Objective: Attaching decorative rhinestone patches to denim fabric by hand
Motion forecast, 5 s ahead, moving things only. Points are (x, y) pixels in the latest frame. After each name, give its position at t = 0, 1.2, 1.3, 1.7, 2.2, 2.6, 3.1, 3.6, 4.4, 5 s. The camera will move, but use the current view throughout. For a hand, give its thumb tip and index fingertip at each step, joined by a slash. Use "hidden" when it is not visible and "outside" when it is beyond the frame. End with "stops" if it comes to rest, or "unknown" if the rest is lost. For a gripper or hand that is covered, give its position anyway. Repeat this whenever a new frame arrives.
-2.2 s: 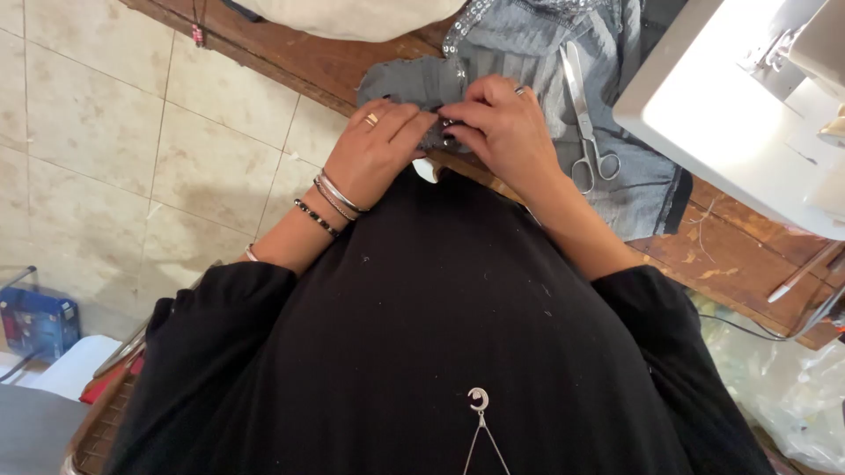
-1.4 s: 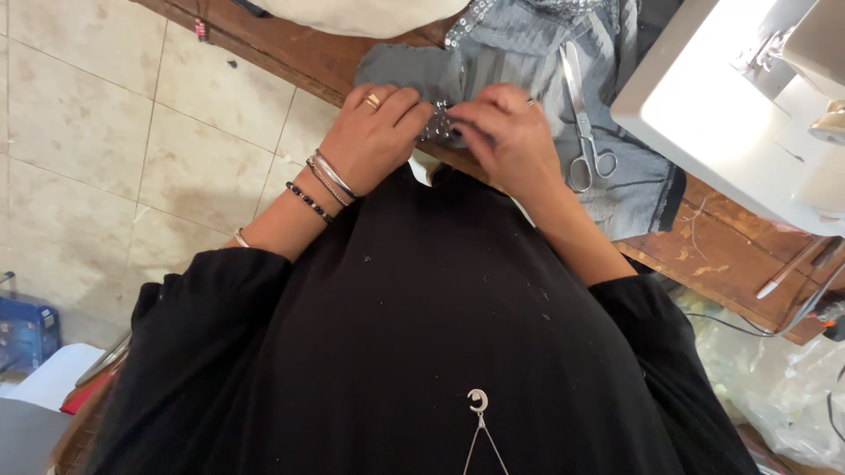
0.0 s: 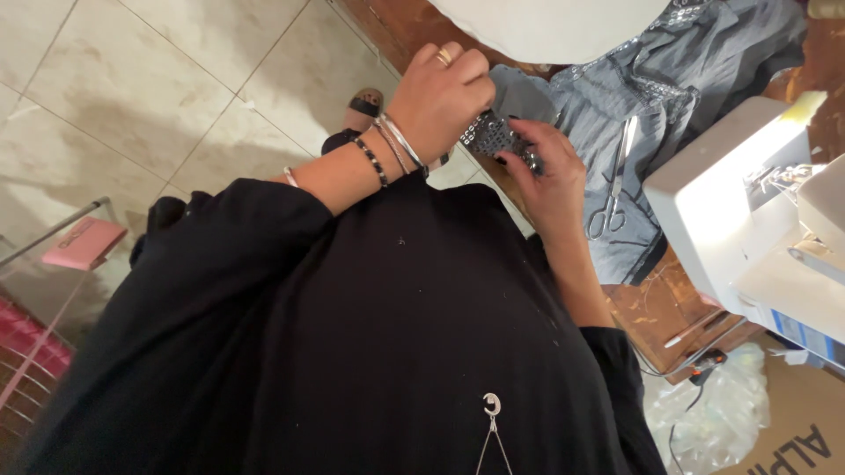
gray rhinestone fabric patch: (502, 119) (503, 121) (508, 120) (505, 121) (500, 121) (513, 128) (511, 128) (507, 124) (519, 126) (508, 133)
left hand: (474, 92)/(469, 101) (465, 116)/(464, 133) (473, 120)/(484, 130) (476, 130)/(485, 131) (462, 125)/(467, 118) (505, 157)/(515, 129) (488, 153)/(507, 130) (486, 158)/(506, 127) (500, 137)/(516, 137) (503, 147)/(503, 137)
right hand: (501, 150)/(513, 125) (501, 152)/(501, 123) (502, 153)/(503, 124) (498, 154)/(502, 121) (499, 155)/(506, 119) (504, 159)/(520, 113) (521, 159)/(531, 145) (525, 137)/(527, 132) (535, 118)/(542, 104) (527, 143)/(523, 135)

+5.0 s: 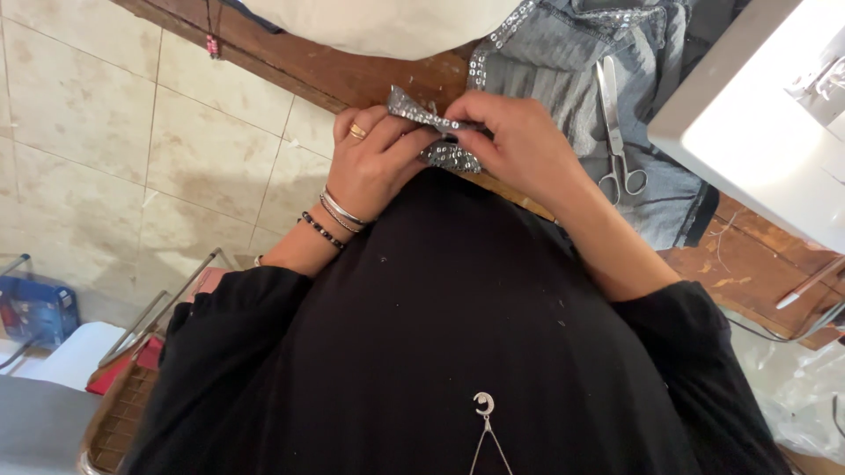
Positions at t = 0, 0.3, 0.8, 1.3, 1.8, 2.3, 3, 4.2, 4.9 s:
gray rhinestone fabric patch: (436, 129) (427, 132) (428, 130) (441, 175) (455, 152) (516, 198) (549, 188) (533, 170) (536, 177)
left hand: (437, 145)/(432, 135) (422, 157)/(411, 118) (429, 167)/(389, 118) (445, 128)/(450, 92) (469, 216)/(456, 151) (511, 249)/(507, 205) (537, 190)/(535, 163) (511, 195)/(521, 149) (529, 199)/(536, 156)
right hand: (459, 134)/(451, 127) (451, 143)/(444, 127) (447, 161)/(457, 123) (456, 201)/(450, 134) (467, 203)/(495, 131) (566, 197)/(557, 204) (594, 225)/(601, 218) (578, 217)/(590, 197) (570, 213)/(563, 205)

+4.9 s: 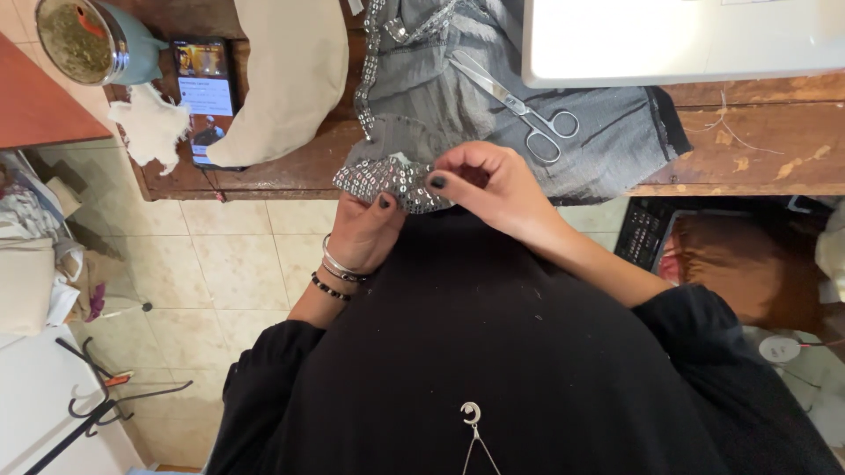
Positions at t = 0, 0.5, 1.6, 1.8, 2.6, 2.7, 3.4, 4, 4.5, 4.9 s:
gray rhinestone fabric patch: (392, 172) (391, 178) (377, 171) (385, 171) (392, 171) (396, 172) (390, 178) (399, 184) (415, 164) (400, 150)
left hand: (398, 190)/(391, 156) (401, 197)/(391, 167) (363, 174)/(363, 144) (375, 173)/(372, 145) (403, 155)/(403, 167) (401, 154)/(402, 167) (418, 197)/(391, 158) (419, 190)/(417, 182) (433, 174)/(417, 151) (431, 166)/(423, 123)
right hand: (433, 184)/(434, 181) (430, 172)/(435, 172) (438, 159)/(428, 192) (410, 181)/(420, 192) (419, 187)/(417, 177) (425, 184)/(421, 175) (439, 195)/(435, 194) (427, 189)/(417, 182) (447, 168)/(443, 155) (442, 159)/(443, 149)

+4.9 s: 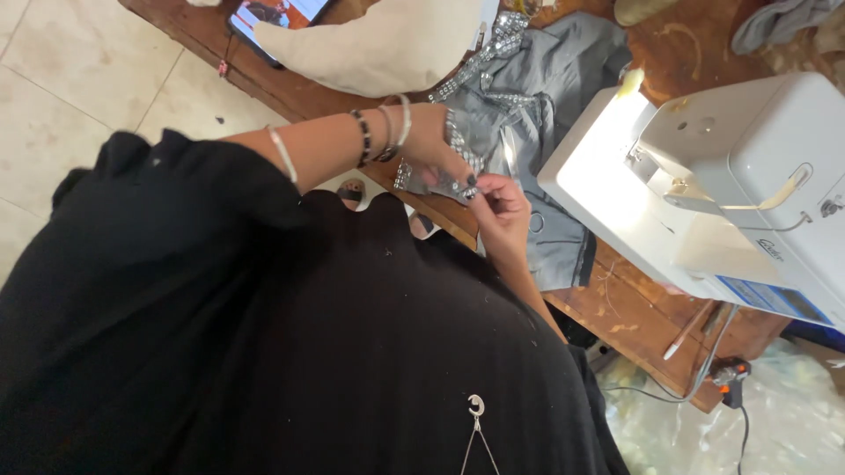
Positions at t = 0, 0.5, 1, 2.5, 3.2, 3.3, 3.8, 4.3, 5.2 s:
gray rhinestone fabric patch: (446, 161) (420, 154) (417, 174) (428, 180) (439, 177) (439, 177) (405, 159) (417, 179) (339, 142)
light blue triangular chalk: hidden hidden hidden hidden hidden hidden (420, 167) (431, 194) (450, 148)
left hand: (480, 188)/(474, 155) (437, 178)/(440, 132) (415, 216)/(429, 160) (440, 199)/(442, 172) (434, 200)/(435, 176) (436, 200)/(437, 175) (407, 179)/(416, 166) (413, 211)/(432, 168) (358, 150)/(356, 148)
right hand: (467, 189)/(474, 183) (448, 210)/(451, 203) (441, 200)/(454, 174) (454, 181)/(456, 174) (445, 196)/(455, 192) (447, 193)/(454, 191) (411, 199)/(408, 164) (412, 200)/(427, 161) (458, 162)/(463, 148)

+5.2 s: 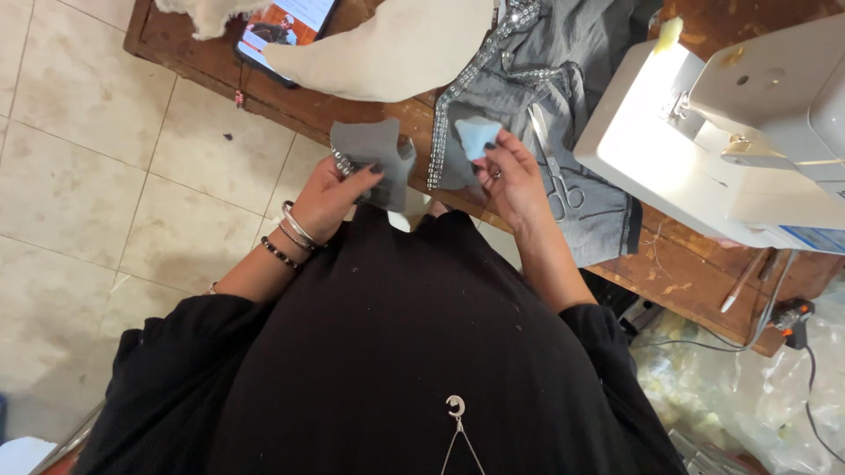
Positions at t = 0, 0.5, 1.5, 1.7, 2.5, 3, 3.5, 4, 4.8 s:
gray rhinestone fabric patch: (372, 156) (362, 180) (435, 176) (441, 174) (455, 170) (452, 168) (444, 164) (462, 181) (469, 178)
left hand: (392, 161)/(390, 158) (367, 185)/(374, 187) (394, 149)/(404, 155) (395, 138)/(413, 136) (409, 168)/(414, 137) (409, 170)/(425, 136) (404, 173)/(416, 144) (407, 157)/(419, 149) (418, 138)/(423, 124)
right hand: (487, 148)/(490, 133) (514, 125)/(513, 120) (481, 180)/(491, 172) (500, 175)/(496, 169) (498, 190)/(519, 168) (497, 186)/(498, 180) (484, 185)/(483, 177) (503, 202)/(519, 184) (512, 188)/(531, 176)

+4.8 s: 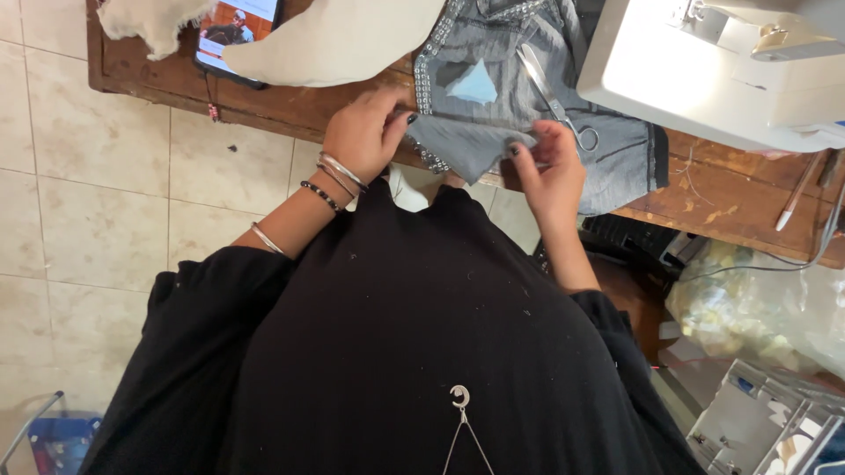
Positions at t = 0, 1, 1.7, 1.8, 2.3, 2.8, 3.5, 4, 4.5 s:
gray rhinestone fabric patch: (467, 145) (462, 133) (444, 143) (445, 145) (453, 146) (457, 142) (472, 134) (449, 126) (448, 138)
left hand: (406, 114)/(408, 98) (442, 119)/(439, 89) (399, 119)/(410, 123) (395, 121)/(406, 129) (403, 117)/(405, 116) (414, 131)/(417, 123) (457, 111)/(463, 110) (454, 94)/(463, 89) (451, 121)/(456, 124)
right hand: (516, 146)/(535, 129) (505, 107)/(506, 105) (457, 172)/(456, 169) (454, 176)/(450, 175) (507, 154)/(513, 147) (504, 146)/(516, 123) (524, 130)/(542, 119) (433, 160)/(436, 160) (458, 141)/(470, 99)

